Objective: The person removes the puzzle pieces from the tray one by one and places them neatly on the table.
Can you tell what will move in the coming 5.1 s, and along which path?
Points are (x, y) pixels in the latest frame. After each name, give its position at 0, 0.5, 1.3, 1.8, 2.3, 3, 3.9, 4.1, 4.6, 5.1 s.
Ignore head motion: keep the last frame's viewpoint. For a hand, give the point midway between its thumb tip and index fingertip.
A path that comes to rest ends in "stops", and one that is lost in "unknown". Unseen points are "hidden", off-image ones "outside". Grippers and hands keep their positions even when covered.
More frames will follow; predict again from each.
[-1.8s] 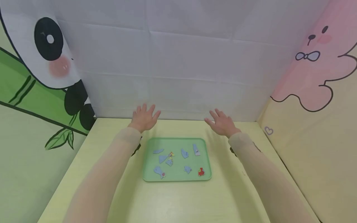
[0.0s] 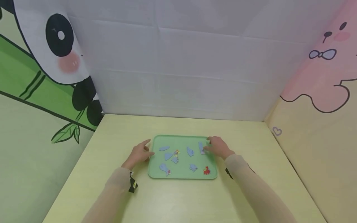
long blue puzzle piece with pink end: (201, 148) (201, 148) (200, 148) (201, 149) (202, 149) (211, 147) (220, 149) stops
right hand: (200, 144) (196, 148) (196, 149) (197, 148) (197, 147) (207, 145) (217, 148) stops

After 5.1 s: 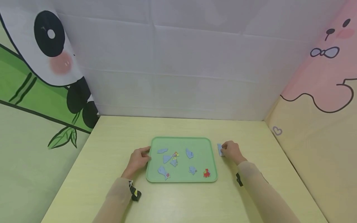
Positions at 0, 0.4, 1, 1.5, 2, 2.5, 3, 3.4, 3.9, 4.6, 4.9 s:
pointed blue puzzle piece: (189, 154) (189, 154) (189, 154) (189, 154) (189, 154) (189, 154) (189, 154) (189, 154) (189, 153) (193, 152) (197, 150)
right hand: (217, 148) (217, 148) (215, 146) (209, 144) (196, 144) (189, 148) (184, 153) (184, 154) (184, 153) (188, 150) (192, 147)

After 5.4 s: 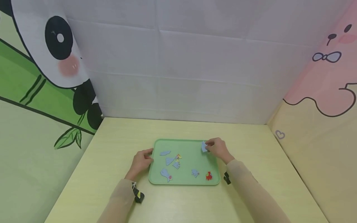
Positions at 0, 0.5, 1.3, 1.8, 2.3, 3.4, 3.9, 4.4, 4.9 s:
pointed blue puzzle piece: (204, 147) (211, 145) (221, 147) (229, 150) (232, 153) stops
right hand: (200, 145) (207, 143) (218, 144) (225, 148) (228, 151) (228, 153) (228, 153) (224, 150) (212, 146)

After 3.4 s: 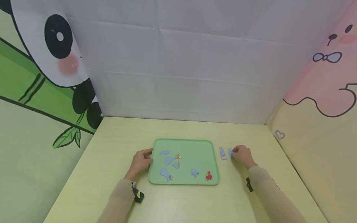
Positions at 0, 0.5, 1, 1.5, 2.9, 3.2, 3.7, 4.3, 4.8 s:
right hand: (228, 153) (228, 153) (224, 150) (212, 146) (176, 156) (174, 158) (173, 159) (173, 159) (175, 155)

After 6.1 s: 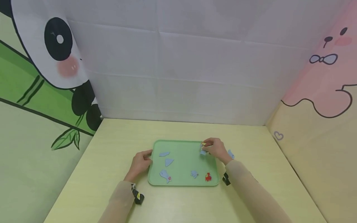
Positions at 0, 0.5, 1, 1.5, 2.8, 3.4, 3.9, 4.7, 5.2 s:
blue puzzle piece with yellow figure: (204, 149) (215, 148) (224, 148) (234, 152) (238, 155) (238, 155) (239, 154) hidden hidden
right hand: (198, 145) (210, 144) (219, 145) (229, 149) (233, 151) (234, 151) (234, 152) (229, 147) (221, 145)

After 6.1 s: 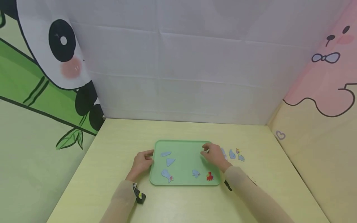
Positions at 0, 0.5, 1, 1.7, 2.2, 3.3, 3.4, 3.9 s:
right hand: (197, 149) (180, 152) (169, 157) (165, 162) (165, 160) stops

